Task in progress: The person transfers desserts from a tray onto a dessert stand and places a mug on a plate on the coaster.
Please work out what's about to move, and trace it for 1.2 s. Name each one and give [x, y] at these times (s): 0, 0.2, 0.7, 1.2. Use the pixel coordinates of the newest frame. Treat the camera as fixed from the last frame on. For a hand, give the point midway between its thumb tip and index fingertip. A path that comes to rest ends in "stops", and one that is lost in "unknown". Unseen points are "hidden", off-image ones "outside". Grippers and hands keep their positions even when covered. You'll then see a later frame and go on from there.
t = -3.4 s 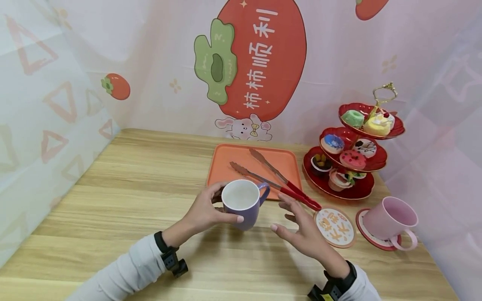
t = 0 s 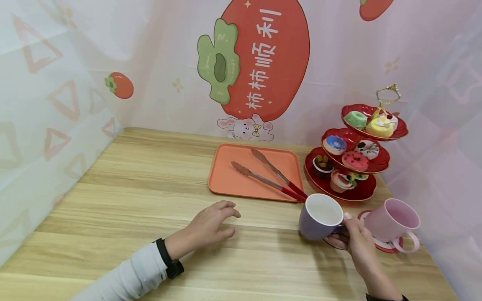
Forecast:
purple mug with white interior: [320, 217] [330, 217] [344, 215] [348, 211]
right hand: [338, 218] [349, 221] [362, 223] [363, 221]

